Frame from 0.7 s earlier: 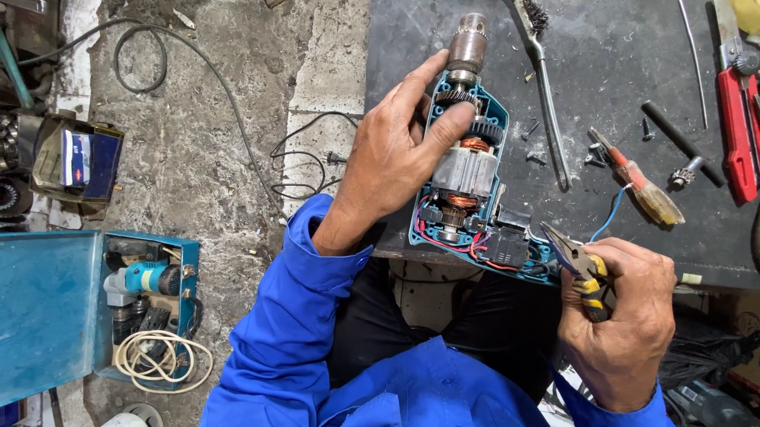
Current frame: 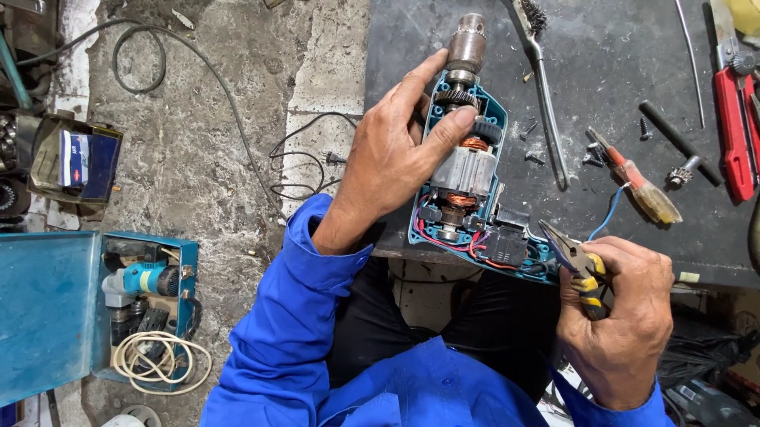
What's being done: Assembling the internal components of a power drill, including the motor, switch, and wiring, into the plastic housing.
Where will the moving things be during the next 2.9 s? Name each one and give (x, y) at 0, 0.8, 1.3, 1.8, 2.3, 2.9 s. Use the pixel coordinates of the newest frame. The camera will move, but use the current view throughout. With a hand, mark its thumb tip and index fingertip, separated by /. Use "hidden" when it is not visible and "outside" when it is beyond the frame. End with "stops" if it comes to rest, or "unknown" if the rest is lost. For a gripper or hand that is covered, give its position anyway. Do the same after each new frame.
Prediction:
left hand: (466, 114)/(443, 55) (450, 107)/(444, 53) (455, 109)/(443, 55) (462, 110)/(443, 56) (467, 115)/(442, 57) (462, 110)/(443, 56)

